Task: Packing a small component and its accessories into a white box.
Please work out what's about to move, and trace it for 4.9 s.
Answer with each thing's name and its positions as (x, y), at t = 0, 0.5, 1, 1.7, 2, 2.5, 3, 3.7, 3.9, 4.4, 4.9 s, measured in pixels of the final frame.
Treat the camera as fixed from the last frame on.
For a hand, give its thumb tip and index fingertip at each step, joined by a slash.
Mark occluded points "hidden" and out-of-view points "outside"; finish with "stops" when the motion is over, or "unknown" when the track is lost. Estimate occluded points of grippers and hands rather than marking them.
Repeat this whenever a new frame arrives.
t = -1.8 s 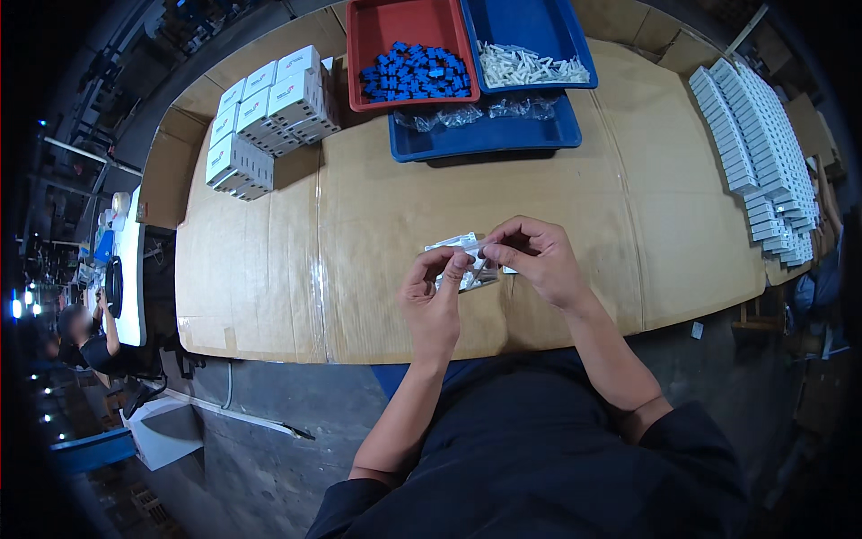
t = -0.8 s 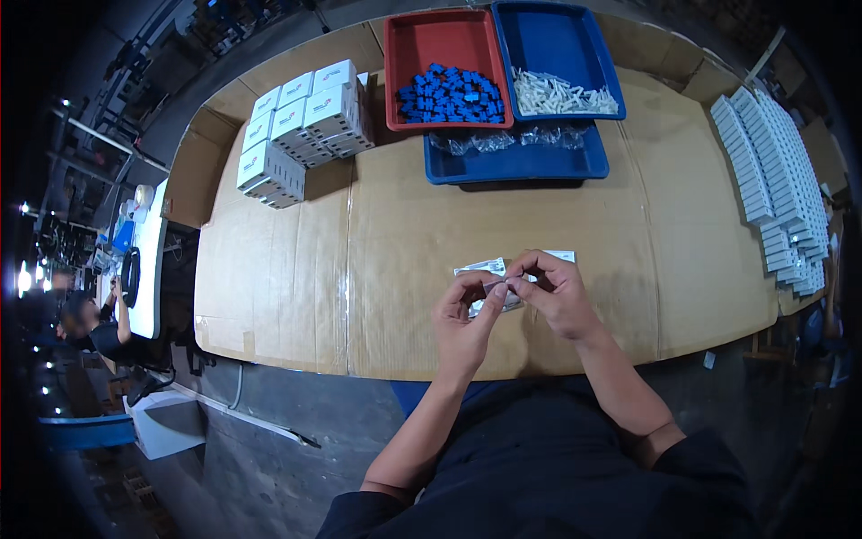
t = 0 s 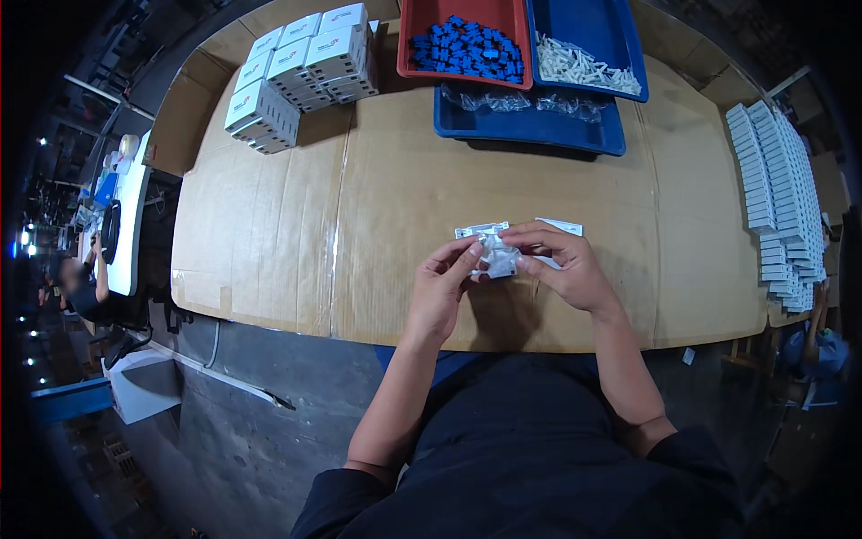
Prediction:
left hand: (474, 247)/(482, 238) (478, 249)/(481, 248) (492, 256)/(487, 237) (479, 250)/(477, 235) (483, 254)/(478, 241) (490, 259)/(485, 238) (479, 259)/(477, 242) (481, 259)/(479, 247) (479, 259)/(478, 249) (488, 266)/(479, 259) (487, 258)/(479, 256)
right hand: (519, 264)/(506, 247) (508, 263)/(501, 225) (508, 258)/(502, 228) (508, 260)/(502, 228) (512, 258)/(504, 230) (515, 251)/(508, 235) (504, 252)/(501, 234) (514, 246)/(510, 236) (516, 248)/(515, 241) (518, 253)/(522, 251) (519, 258)/(517, 249)

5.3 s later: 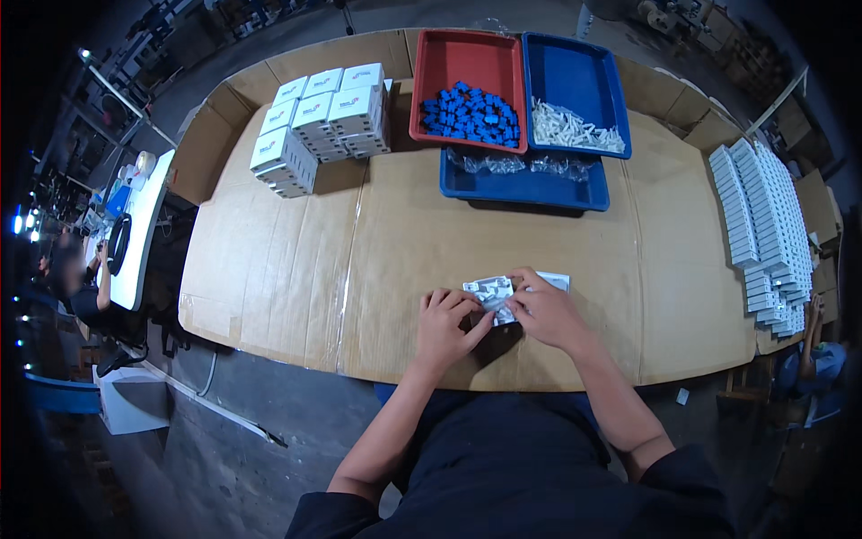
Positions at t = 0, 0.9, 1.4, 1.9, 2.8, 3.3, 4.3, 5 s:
small blue connector: hidden hidden (466, 92) (519, 120) (515, 267) (479, 287) (475, 287) (473, 271)
left hand: (487, 317)/(478, 312) (493, 334)/(469, 281) (496, 335)/(476, 285) (493, 335)/(478, 289) (484, 332)/(463, 279) (487, 330)/(463, 278) (487, 326)/(465, 276) (486, 326)/(458, 269)
right hand: (511, 306)/(514, 307) (488, 112)/(480, 97) (468, 94)/(466, 85) (518, 137)/(527, 129) (527, 264)/(522, 252) (482, 296)/(482, 281) (479, 295)/(476, 281) (520, 300)/(514, 277)

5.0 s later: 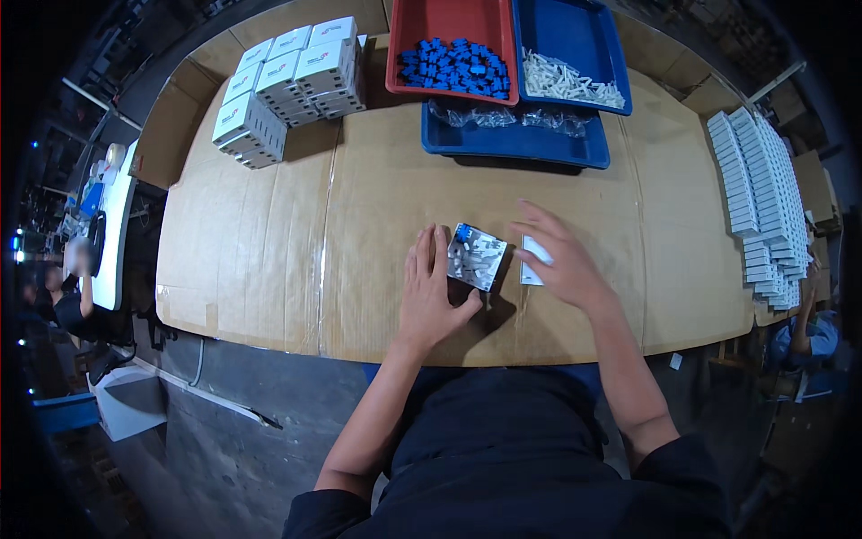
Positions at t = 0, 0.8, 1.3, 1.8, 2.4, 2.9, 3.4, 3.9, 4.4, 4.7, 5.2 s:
small clear bag of white accessories: (475, 257) (454, 261) (463, 278) (494, 285) (493, 286) (495, 280) (501, 274) (494, 267) hidden hidden hidden
white plastic box base: (475, 257) (452, 261) (467, 280) (498, 287) (496, 287) (500, 283) (506, 279) (498, 273) (482, 286) (492, 286) (496, 274)
white square lid with logo: (537, 263) (550, 258) (553, 255) (523, 245) (495, 252) (494, 253) (497, 252) (488, 246) (490, 273) (503, 275) (507, 279)
small blue connector: (463, 233) (453, 239) (493, 296) (518, 303) (517, 301) (523, 292) (532, 292) (527, 281) hidden hidden hidden
left hand: (479, 293)/(446, 231) (459, 287)/(417, 233) (421, 260)/(472, 243) (452, 258)/(510, 257) (454, 260)/(502, 256) (468, 249)/(510, 247) (480, 243)/(518, 243) (469, 241)/(506, 236) (448, 251)/(488, 240) (460, 245)/(497, 239) (510, 287)/(499, 233)
right hand: (517, 264)/(509, 238) (557, 248)/(558, 233) (552, 265)/(540, 224) (539, 235)/(497, 224) (507, 257)/(478, 245) (496, 256)/(478, 246) (498, 253)/(483, 249) (494, 244)/(473, 242) (497, 287)/(469, 245) (503, 303)/(483, 245) (526, 287)/(507, 266)

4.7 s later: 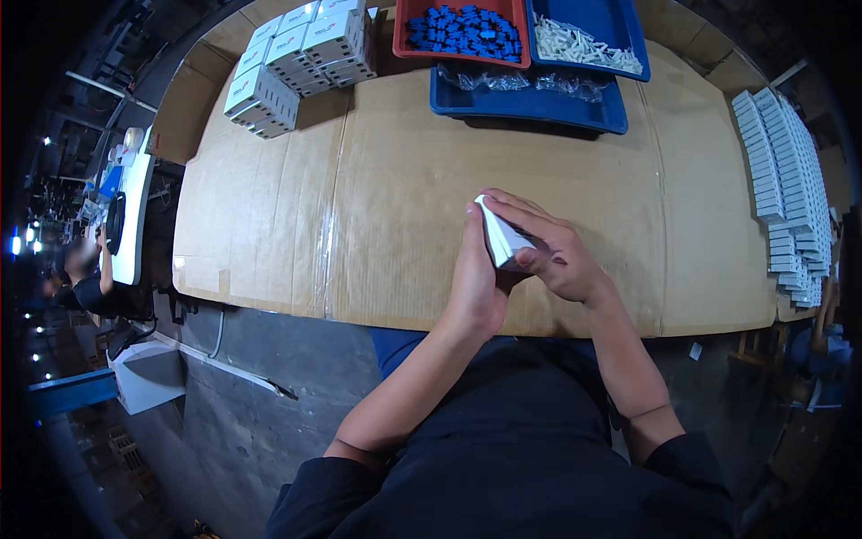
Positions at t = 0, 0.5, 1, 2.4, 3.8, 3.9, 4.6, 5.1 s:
white plastic box base: (494, 243) (498, 232) (531, 246) (494, 246) (496, 245) (497, 245) (497, 241) (532, 227)
white square lid with logo: (508, 233) (512, 239) (534, 257) (498, 263) (500, 263) (500, 264) (500, 255) (529, 247)
left hand: (464, 203)/(506, 200) (514, 245)/(504, 191) (527, 277)/(513, 224) (507, 280)/(501, 221) (506, 279)/(502, 230) (507, 279)/(502, 230) (504, 270)/(499, 223) (502, 264)/(496, 238)
right hand: (508, 264)/(489, 203) (535, 249)/(517, 229) (535, 269)/(536, 234) (512, 276)/(507, 226) (514, 277)/(520, 231) (514, 278)/(521, 234) (517, 264)/(529, 232) (556, 246)/(560, 212)

